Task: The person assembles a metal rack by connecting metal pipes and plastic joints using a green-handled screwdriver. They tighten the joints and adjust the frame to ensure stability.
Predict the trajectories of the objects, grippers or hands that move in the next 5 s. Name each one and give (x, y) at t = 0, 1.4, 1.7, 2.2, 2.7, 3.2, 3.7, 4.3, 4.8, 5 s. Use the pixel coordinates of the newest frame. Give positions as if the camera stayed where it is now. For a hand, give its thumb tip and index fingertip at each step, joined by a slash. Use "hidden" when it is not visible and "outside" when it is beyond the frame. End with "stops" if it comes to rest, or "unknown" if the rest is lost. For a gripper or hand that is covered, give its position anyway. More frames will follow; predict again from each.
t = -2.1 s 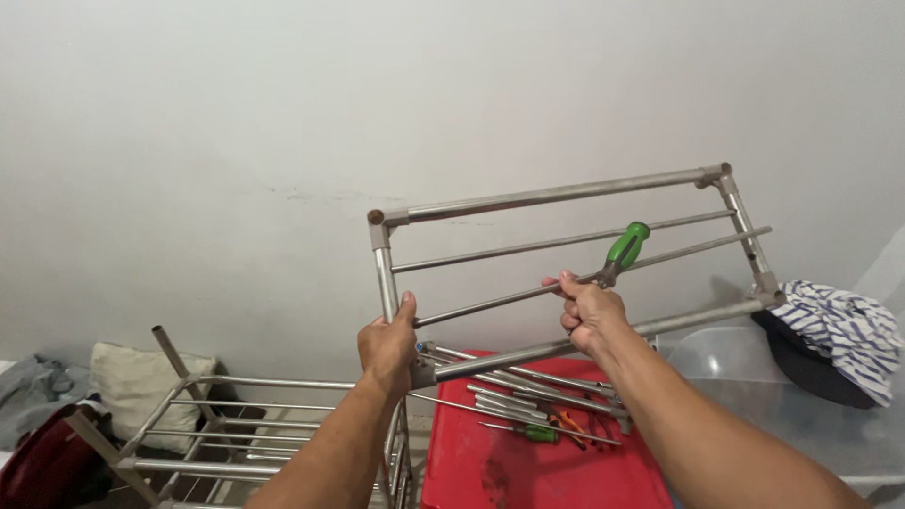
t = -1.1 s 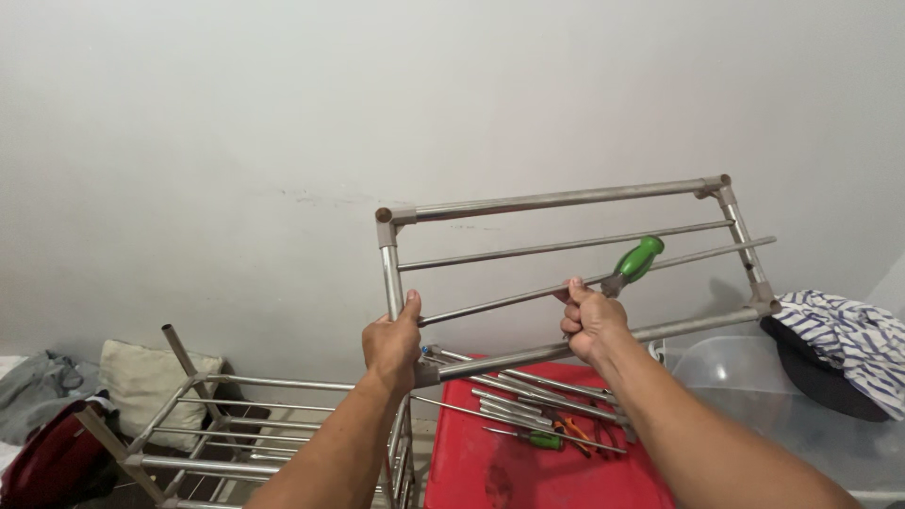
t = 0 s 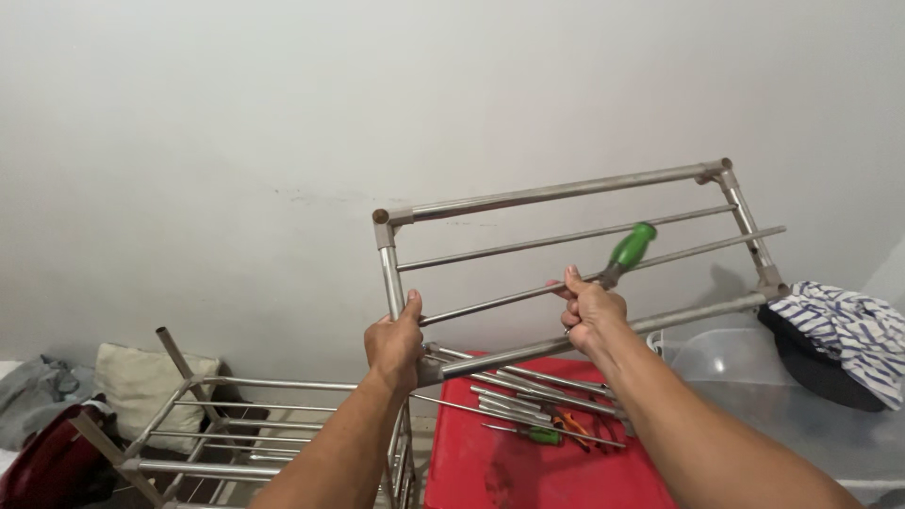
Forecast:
rectangular metal rack frame: (580, 267) (581, 268) (581, 268) (609, 245) (572, 232) (592, 233) (602, 224) (609, 214) (567, 208) (599, 230)
thin metal rod: (602, 274) (595, 281) (601, 286) (627, 259) (596, 262) (626, 240) (623, 256) (637, 216) (606, 232) (622, 235)
large green-handled screwdriver: (615, 269) (612, 265) (623, 275) (639, 268) (596, 283) (602, 281) (613, 288) (617, 266) (626, 244) (635, 272)
left hand: (417, 290)/(420, 320) (414, 284)/(420, 315) (426, 283)/(431, 316) (423, 281)/(424, 309) (419, 278)/(428, 310) (433, 283)/(440, 323) (441, 279)/(450, 311) (465, 288)/(453, 307) (456, 292)/(439, 307) (453, 292)/(449, 317)
right hand: (568, 267)/(569, 276) (570, 275)/(563, 278) (594, 275)/(586, 273) (631, 241)/(603, 268) (580, 258)/(546, 263) (589, 240)/(565, 258) (590, 249)/(570, 265) (590, 213)/(574, 238) (585, 229)/(573, 233) (614, 230)/(594, 240)

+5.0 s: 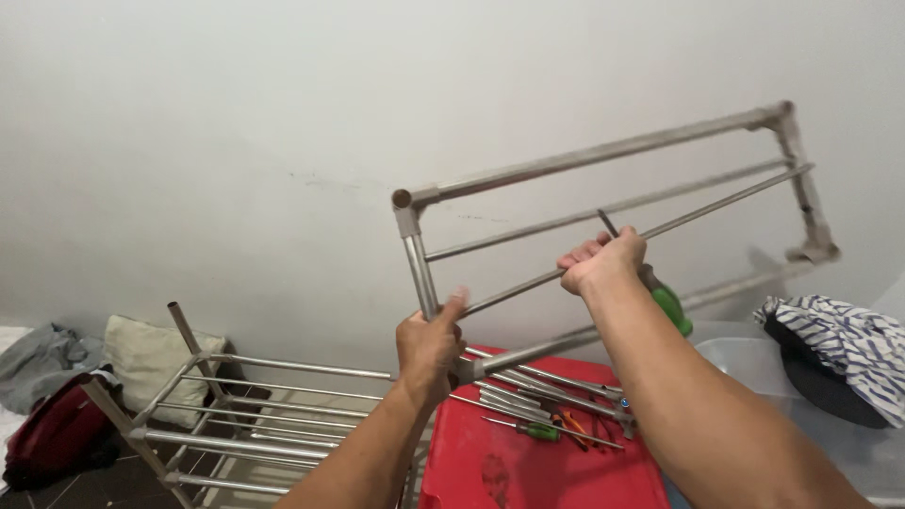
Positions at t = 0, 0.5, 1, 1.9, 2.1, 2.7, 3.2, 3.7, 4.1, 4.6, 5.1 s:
rectangular metal rack frame: (615, 232) (588, 214) (588, 204) (528, 225) (536, 234) (570, 264) (609, 265) (600, 267) (593, 274) (601, 269) (552, 231)
thin metal rod: (636, 239) (661, 204) (624, 214) (560, 252) (568, 262) (589, 302) (612, 327) (603, 307) (605, 281) (609, 297) (674, 259)
large green-handled screwdriver: (648, 277) (644, 265) (644, 253) (561, 253) (545, 256) (536, 256) (537, 298) (520, 284) (530, 279) (517, 287) (582, 254)
left hand: (462, 288)/(457, 313) (439, 287)/(447, 315) (455, 294)/(442, 306) (429, 287)/(415, 299) (430, 287)/(416, 298) (441, 294)/(423, 302) (452, 294)/(430, 302) (450, 291)/(431, 301) (447, 292)/(432, 303) (440, 281)/(422, 305) (391, 276)/(361, 301)
right hand: (629, 233)/(607, 242) (616, 203)/(615, 246) (579, 223)/(577, 211) (574, 219)/(541, 244) (552, 218)/(528, 238) (494, 289)/(506, 284) (485, 309)/(488, 309) (486, 315)/(496, 310) (484, 306)/(491, 294) (475, 322)/(502, 304) (526, 270)/(520, 258)

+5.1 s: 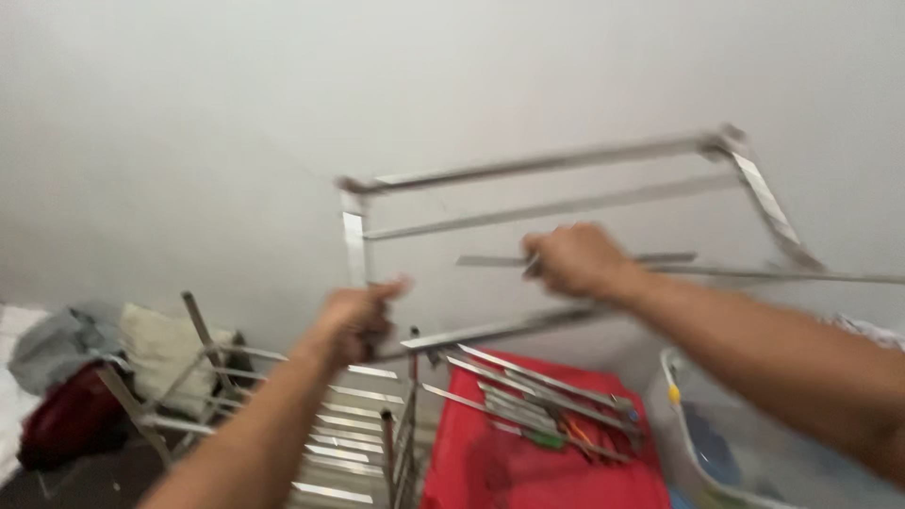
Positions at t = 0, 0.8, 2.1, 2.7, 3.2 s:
rectangular metal rack frame: (566, 238) (454, 283) (513, 312) (520, 320) (549, 288)
thin metal rod: (686, 270) (606, 292) (582, 400) (556, 392) hidden
large green-handled screwdriver: (594, 262) (618, 247) (586, 431) (590, 448) (623, 418)
left hand: (407, 274)/(377, 297) (346, 308)/(352, 333) (382, 359)/(391, 385) (390, 364)/(395, 389) (411, 330)/(416, 358)
right hand: (538, 275)/(533, 263) (583, 255)/(598, 253) (613, 397)/(607, 405) (619, 411)/(608, 420) (624, 357)/(625, 365)

